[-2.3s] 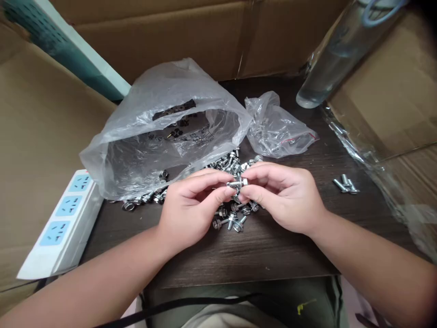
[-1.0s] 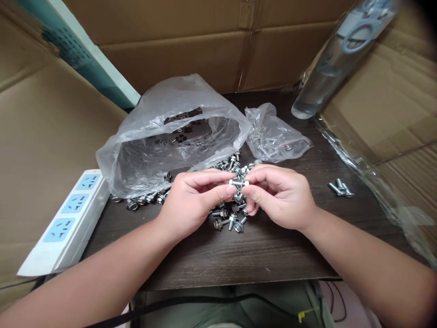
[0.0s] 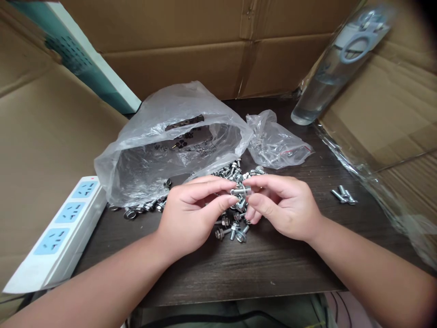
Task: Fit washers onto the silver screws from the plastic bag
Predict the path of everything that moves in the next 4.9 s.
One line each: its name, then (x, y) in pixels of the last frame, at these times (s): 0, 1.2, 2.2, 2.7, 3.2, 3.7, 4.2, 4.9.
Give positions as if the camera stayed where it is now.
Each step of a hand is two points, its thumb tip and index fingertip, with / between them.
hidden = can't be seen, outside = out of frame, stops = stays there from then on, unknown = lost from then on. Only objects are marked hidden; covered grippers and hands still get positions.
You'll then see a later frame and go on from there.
left hand: (235, 199)/(242, 189) (237, 199)/(242, 190) (236, 200)/(246, 194) (237, 199)/(243, 192) (235, 205)/(245, 198) (237, 201)/(243, 189) (237, 204)/(244, 195) (236, 199)/(245, 195)
right hand: (246, 200)/(243, 190) (248, 199)/(245, 193) (248, 199)/(244, 198) (251, 202)/(248, 188) (254, 194)/(253, 207) (251, 202)/(248, 195) (253, 195)/(250, 203) (249, 202)/(246, 194)

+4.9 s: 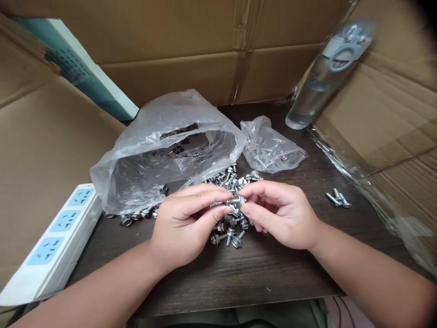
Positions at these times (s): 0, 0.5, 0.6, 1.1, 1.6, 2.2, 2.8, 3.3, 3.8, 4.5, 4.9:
left hand: (230, 206)/(238, 202) (229, 204)/(235, 197) (230, 202)/(233, 195) (231, 205)/(238, 198) (230, 206)/(241, 202) (227, 207)/(236, 196) (227, 206)/(233, 200) (228, 210)/(238, 205) (227, 206)/(239, 204) (227, 207)/(237, 205) (228, 210)/(240, 207)
right hand: (242, 208)/(240, 200) (245, 196)/(241, 199) (243, 207)/(240, 192) (245, 208)/(242, 207) (242, 207)/(240, 206) (244, 208)/(237, 202) (243, 211)/(241, 198) (243, 205)/(244, 215) (242, 211)/(239, 201) (246, 210)/(242, 197) (243, 210)/(242, 207)

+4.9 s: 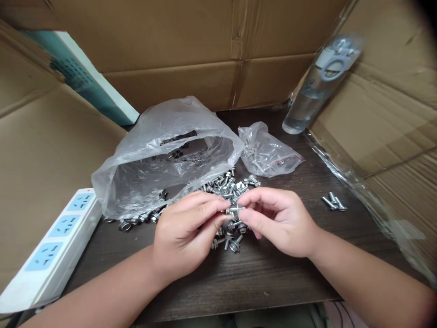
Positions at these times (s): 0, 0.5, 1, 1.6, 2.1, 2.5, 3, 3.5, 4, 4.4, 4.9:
left hand: (227, 214)/(238, 212) (227, 216)/(234, 211) (227, 217)/(235, 211) (227, 214)/(232, 209) (228, 217)/(236, 211) (226, 211)/(232, 205) (228, 214)/(236, 208) (227, 212)/(235, 208) (229, 211)/(235, 207) (230, 217)/(239, 214) (229, 213)/(234, 208)
right hand: (241, 215)/(240, 211) (248, 201)/(241, 209) (239, 213)/(237, 211) (242, 215)/(239, 204) (239, 206)/(246, 229) (250, 194)/(240, 208) (239, 216)/(237, 208) (245, 201)/(238, 213) (238, 216)/(237, 207) (240, 207)/(247, 229) (240, 216)/(238, 206)

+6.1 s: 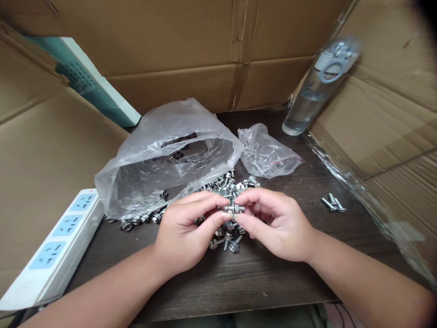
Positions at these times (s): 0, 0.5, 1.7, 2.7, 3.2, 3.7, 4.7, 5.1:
left hand: (229, 214)/(234, 209) (229, 216)/(236, 211) (231, 216)/(238, 209) (234, 220)/(242, 215) (229, 213)/(233, 203) (231, 215)/(236, 208) (231, 214)/(235, 210) (234, 220)/(242, 216)
right hand: (239, 218)/(237, 208) (238, 214)/(236, 217) (239, 209)/(250, 234) (239, 206)/(255, 236) (238, 216)/(235, 207) (238, 215)/(235, 214) (238, 218)/(235, 209) (238, 207)/(254, 235)

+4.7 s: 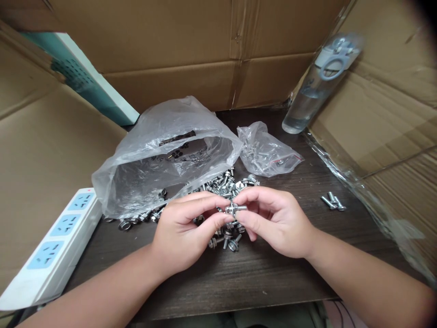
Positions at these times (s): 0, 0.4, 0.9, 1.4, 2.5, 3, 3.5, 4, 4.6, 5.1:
left hand: (230, 213)/(234, 209) (233, 219)/(241, 215) (231, 212)/(235, 206) (231, 214)/(238, 210) (229, 213)/(233, 206) (231, 216)/(237, 210) (231, 217)/(239, 208) (234, 219)/(239, 213) (232, 217)/(237, 213) (234, 224)/(241, 218)
right hand: (237, 216)/(234, 208) (237, 206)/(253, 233) (237, 214)/(236, 206) (236, 214)/(235, 211) (241, 209)/(237, 205) (237, 214)/(236, 212) (239, 207)/(237, 211) (239, 216)/(232, 212) (241, 217)/(237, 208) (238, 207)/(256, 234)

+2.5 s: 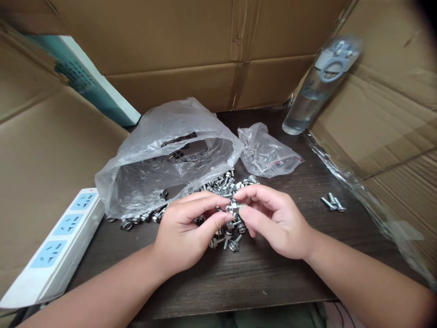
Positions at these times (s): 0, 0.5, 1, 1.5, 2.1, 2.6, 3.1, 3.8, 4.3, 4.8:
left hand: (230, 213)/(234, 206) (231, 216)/(238, 211) (231, 217)/(239, 209) (235, 219)/(240, 214) (233, 217)/(238, 213) (235, 224)/(242, 218) (233, 220)/(240, 212) (230, 216)/(238, 209) (230, 220)/(239, 213) (227, 218)/(235, 210)
right hand: (242, 209)/(237, 205) (238, 215)/(237, 213) (240, 208)/(238, 212) (239, 216)/(233, 212) (242, 218)/(238, 209) (239, 208)/(256, 234) (238, 217)/(237, 216) (239, 216)/(237, 213) (236, 207)/(249, 228) (237, 213)/(235, 214)

